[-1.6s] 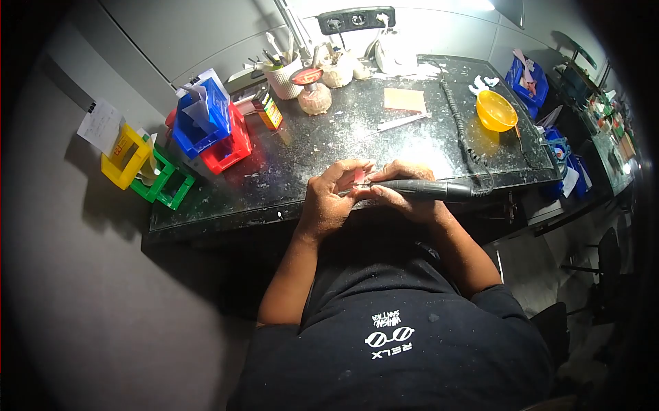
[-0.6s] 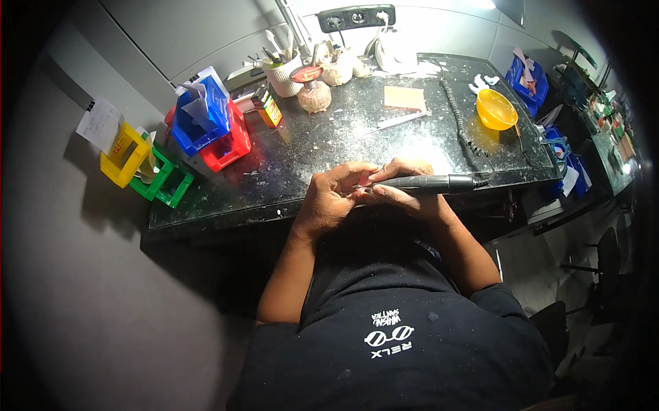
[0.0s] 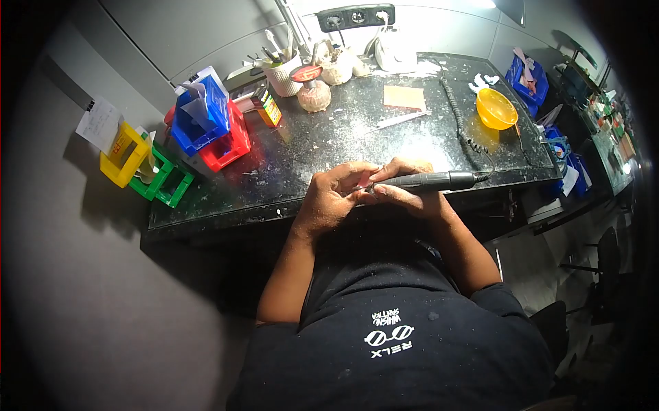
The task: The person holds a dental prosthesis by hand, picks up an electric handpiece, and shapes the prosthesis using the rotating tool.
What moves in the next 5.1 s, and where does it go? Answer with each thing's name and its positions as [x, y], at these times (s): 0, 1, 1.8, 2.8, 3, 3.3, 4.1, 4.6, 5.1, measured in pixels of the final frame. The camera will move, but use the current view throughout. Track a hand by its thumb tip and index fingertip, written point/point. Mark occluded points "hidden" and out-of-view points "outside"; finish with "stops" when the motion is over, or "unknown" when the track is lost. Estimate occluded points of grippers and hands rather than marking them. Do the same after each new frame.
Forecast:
pink dental prosthesis: [364, 180] [362, 178] [362, 177] [357, 177] [357, 177] [357, 177] [357, 174] [357, 175] [350, 174]
left hand: [368, 192]/[372, 169] [366, 188]/[369, 167] [368, 188]/[369, 166] [368, 189]/[360, 163] [368, 188]/[361, 163] [371, 191]/[361, 163] [368, 187]/[362, 162] [368, 188]/[365, 162] [368, 184]/[358, 158]
right hand: [378, 189]/[377, 181] [378, 186]/[378, 179] [376, 190]/[377, 179] [374, 189]/[377, 180] [376, 192]/[376, 181] [375, 193]/[376, 183] [371, 188]/[374, 179] [376, 189]/[377, 181] [392, 165]/[389, 160]

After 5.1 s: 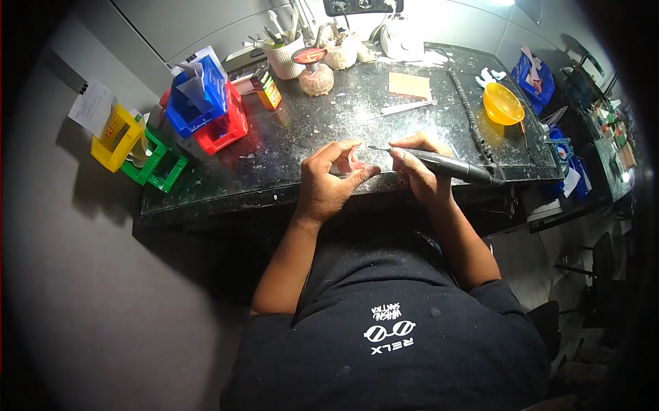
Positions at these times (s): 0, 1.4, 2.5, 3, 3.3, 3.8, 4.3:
pink dental prosthesis: [353, 160] [338, 163] [343, 163] [353, 163] [354, 162] [358, 168] [358, 167]
black electric handpiece: [443, 164] [444, 170] [444, 171] [441, 174] [431, 186] stops
left hand: [371, 172]/[362, 144] [341, 152]/[342, 141] [340, 156]/[337, 151] [343, 152]/[341, 148] [349, 153]/[349, 153] [355, 157]/[354, 156] [354, 158]/[354, 157]
right hand: [397, 153]/[395, 148] [395, 155]/[394, 149] [397, 155]/[395, 149] [393, 158]/[395, 150] [382, 163]/[390, 153] [379, 167]/[385, 157] [380, 168]/[388, 159]

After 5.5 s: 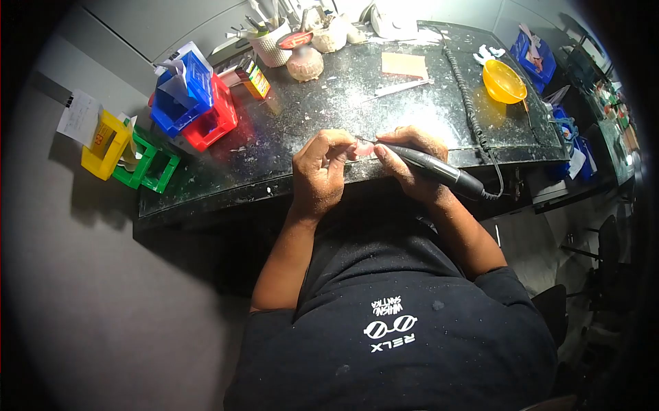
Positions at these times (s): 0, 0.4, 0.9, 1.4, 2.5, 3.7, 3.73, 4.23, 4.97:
pink dental prosthesis: [364, 150] [363, 150] [341, 151] [347, 157] [355, 156] [358, 154] [358, 154] [356, 154] [344, 158]
black electric handpiece: [433, 167] [436, 168] [432, 175] [424, 184] [425, 187] [418, 191] [418, 191] [418, 191] [423, 189]
left hand: [349, 147]/[351, 141] [347, 148]/[350, 142] [340, 143]/[336, 133] [345, 146]/[328, 138] [346, 146]/[327, 142] [346, 146]/[331, 148] stops

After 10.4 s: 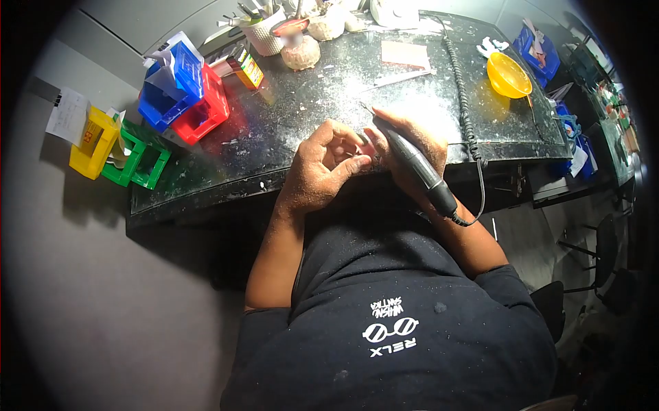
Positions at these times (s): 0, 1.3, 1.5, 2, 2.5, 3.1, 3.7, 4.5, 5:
pink dental prosthesis: [366, 150] [347, 136] [347, 136] [347, 136] [345, 136] [346, 135] [347, 136] [351, 137] [353, 138]
black electric handpiece: [415, 164] [433, 168] [433, 167] [434, 166] [432, 171] [433, 170] [435, 166] [438, 162] [449, 157]
left hand: [364, 159]/[358, 143] [353, 150]/[347, 121] [355, 151]/[348, 120] [355, 149]/[348, 121] [356, 152]/[347, 120] [356, 152]/[348, 120] [353, 150]/[350, 121] [354, 153]/[355, 120] [361, 155]/[359, 125]
right hand: [372, 134]/[378, 111] [376, 153]/[378, 138] [375, 153]/[376, 139] [375, 152]/[378, 140] [375, 155]/[377, 143] [373, 154]/[375, 144] [376, 151]/[377, 140] [377, 150]/[379, 139] [395, 144]/[392, 135]

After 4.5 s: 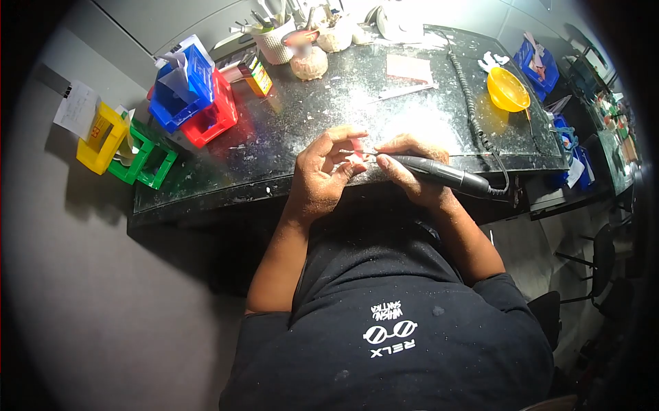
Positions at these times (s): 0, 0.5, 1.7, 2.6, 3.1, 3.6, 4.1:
pink dental prosthesis: [357, 147] [358, 148] [351, 153] [351, 162] [352, 153] [368, 145] [370, 155]
black electric handpiece: [439, 173] [448, 168] [444, 173] [437, 180] [443, 173] [432, 161] [432, 165]
left hand: [359, 162]/[361, 131] [366, 164]/[365, 135] [356, 154]/[347, 147] [362, 164]/[356, 134] [362, 160]/[353, 141] [359, 156]/[355, 131] [374, 180]/[365, 132]
right hand: [381, 160]/[383, 150] [398, 155]/[395, 146] [394, 151]/[395, 137] [387, 168]/[385, 155] [398, 160]/[391, 149] [387, 136]/[387, 116] [385, 146]/[380, 127]

